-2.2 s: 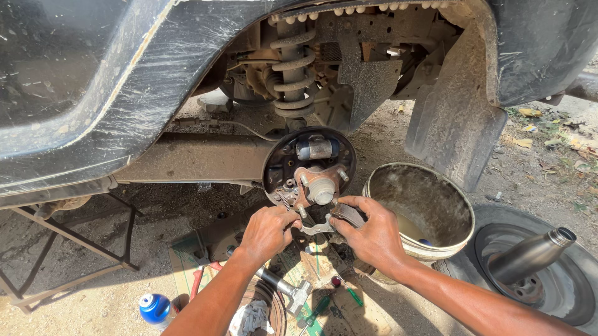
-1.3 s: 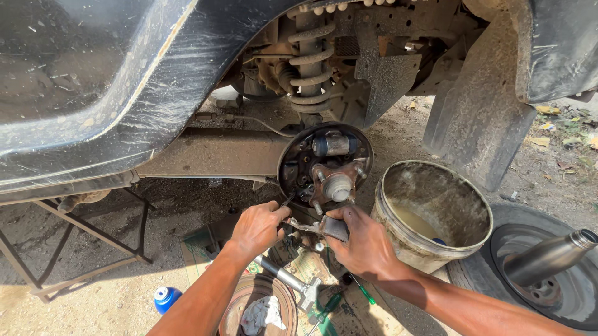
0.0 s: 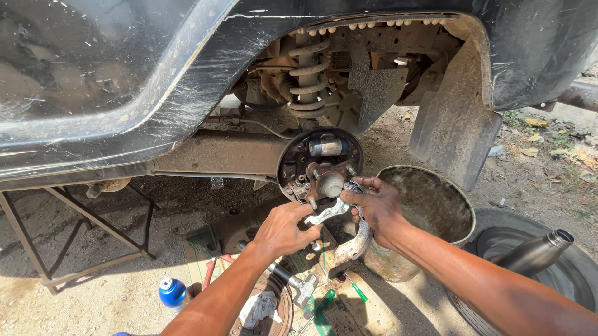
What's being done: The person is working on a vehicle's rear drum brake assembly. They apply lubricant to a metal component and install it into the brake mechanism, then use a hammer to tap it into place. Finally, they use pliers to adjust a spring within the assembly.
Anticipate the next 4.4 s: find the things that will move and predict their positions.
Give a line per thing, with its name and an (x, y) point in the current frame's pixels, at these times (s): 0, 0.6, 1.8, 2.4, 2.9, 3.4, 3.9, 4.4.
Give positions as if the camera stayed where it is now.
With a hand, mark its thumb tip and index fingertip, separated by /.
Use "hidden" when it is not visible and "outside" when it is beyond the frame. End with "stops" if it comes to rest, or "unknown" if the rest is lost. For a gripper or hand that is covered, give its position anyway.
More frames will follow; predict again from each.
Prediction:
curved brake shoe with silver lever: (359, 233) (368, 237) (362, 270) (361, 265) (361, 263) (354, 263) (352, 263) (349, 250)
left hand: (318, 229)/(310, 212) (304, 231)/(308, 218) (319, 208)/(320, 217) (317, 213)/(322, 225) (316, 203)/(314, 216) (307, 204)/(312, 209) stops
right hand: (343, 194)/(351, 184) (346, 204)/(355, 187) (319, 224)/(330, 217) (319, 221)/(320, 221) (319, 221)/(322, 219) (318, 219)/(320, 217) (318, 222)/(320, 221) (329, 226)/(337, 215)

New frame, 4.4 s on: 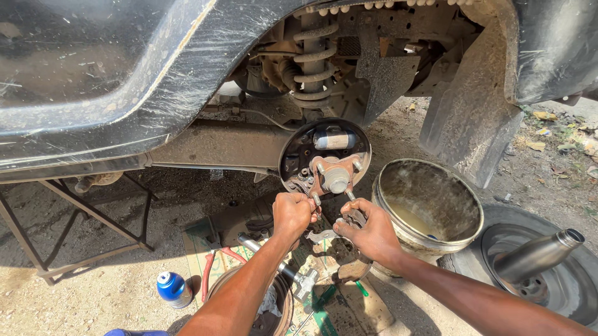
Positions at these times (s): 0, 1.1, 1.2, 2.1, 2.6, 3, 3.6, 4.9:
curved brake shoe with silver lever: (355, 252) (348, 214) (345, 215) (308, 259) (312, 263) (316, 261) (319, 270) (300, 269)
left hand: (311, 200)/(317, 209) (304, 204)/(315, 211) (306, 206)/(314, 214) (310, 205)/(315, 213) (308, 207)/(311, 211) (310, 204)/(316, 210) (311, 208)/(316, 239) (310, 203)/(318, 237)
right hand: (335, 226)/(343, 213) (334, 210)/(346, 197) (329, 214)/(339, 202) (324, 228)/(329, 218) (324, 223)/(317, 219) (324, 227)/(316, 217) (322, 223)/(316, 222) (319, 210)/(321, 211)

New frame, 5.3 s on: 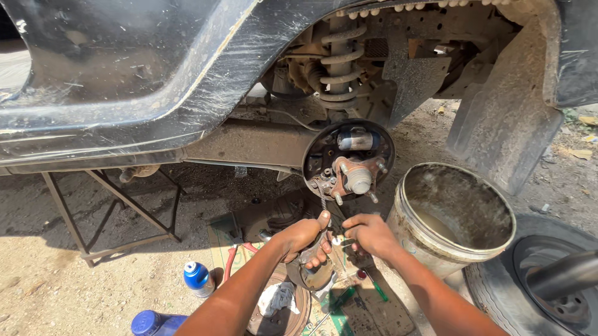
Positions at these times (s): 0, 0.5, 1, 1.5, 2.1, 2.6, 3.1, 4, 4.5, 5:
curved brake shoe with silver lever: (306, 266) (362, 268) (394, 240) (388, 209) (397, 196) (390, 179) (392, 173) (390, 168) (393, 173) (393, 172)
left hand: (328, 209)/(331, 245) (344, 222)/(353, 226) (366, 211)/(349, 229) (361, 209)/(372, 224) (384, 212)/(390, 225) (360, 210)/(363, 211) (364, 206)/(365, 208) (361, 198)/(363, 199) (358, 208)/(361, 213) (318, 221)/(307, 215)
right hand: (354, 233)/(349, 228) (379, 302)/(358, 233) (409, 213)/(408, 200) (400, 180)/(394, 171) (394, 175)/(396, 163) (383, 181)/(394, 168) (389, 182)/(401, 168) (385, 176)/(402, 175) (387, 173)/(403, 178) (389, 185)/(400, 169)

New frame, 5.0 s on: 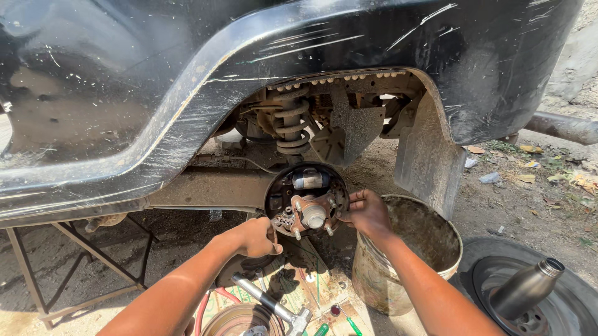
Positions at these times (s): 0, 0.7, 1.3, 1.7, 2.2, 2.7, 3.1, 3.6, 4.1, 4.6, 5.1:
curved brake shoe with silver lever: (340, 203) (335, 192) stops
curved rusty brake shoe: (262, 255) (262, 255) (262, 255) (262, 255) (262, 255) (262, 255) (246, 231) (268, 265) (279, 285) (277, 263) (272, 268)
left hand: (279, 251)/(269, 247) (259, 289)/(253, 277) (250, 273)/(248, 267) (250, 270)/(250, 262) (250, 273)/(253, 248) (246, 274)/(252, 249) (249, 277)/(253, 256) (271, 306)/(275, 299) outside/(276, 322) (286, 284)/(274, 278) (279, 278)/(281, 275)
right hand: (340, 216)/(350, 201) (313, 292)/(310, 283) (298, 275)/(293, 266) (284, 256)/(283, 247) (265, 262)/(260, 233) (272, 262)/(258, 243) (281, 265)/(277, 256) (303, 296)/(297, 285) (310, 318)/(301, 307) (305, 280)/(304, 274) (300, 295)/(292, 276)

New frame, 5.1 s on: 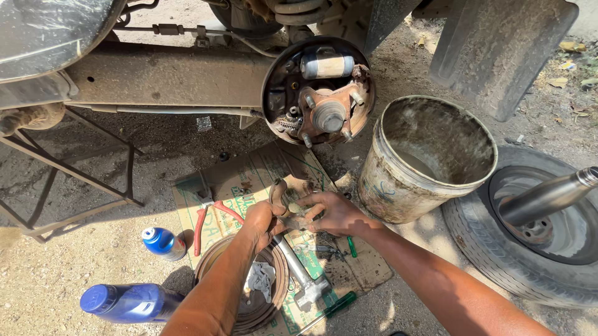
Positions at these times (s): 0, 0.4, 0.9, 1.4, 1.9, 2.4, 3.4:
curved rusty brake shoe: (283, 205) (286, 199) (287, 227) (256, 232) (258, 243) (241, 251) (235, 257)
left hand: (283, 208)/(285, 204) (278, 213)/(283, 200) (267, 200)/(274, 206) (261, 208)/(261, 213) (257, 220)/(260, 230) (238, 226)/(243, 230) (239, 235)/(234, 240)
right hand: (309, 226)/(299, 205) (309, 193)/(297, 213) (300, 226)/(287, 197) (328, 245)/(325, 237) (328, 253)/(329, 246) (328, 251)/(331, 245) (315, 201)/(315, 201)

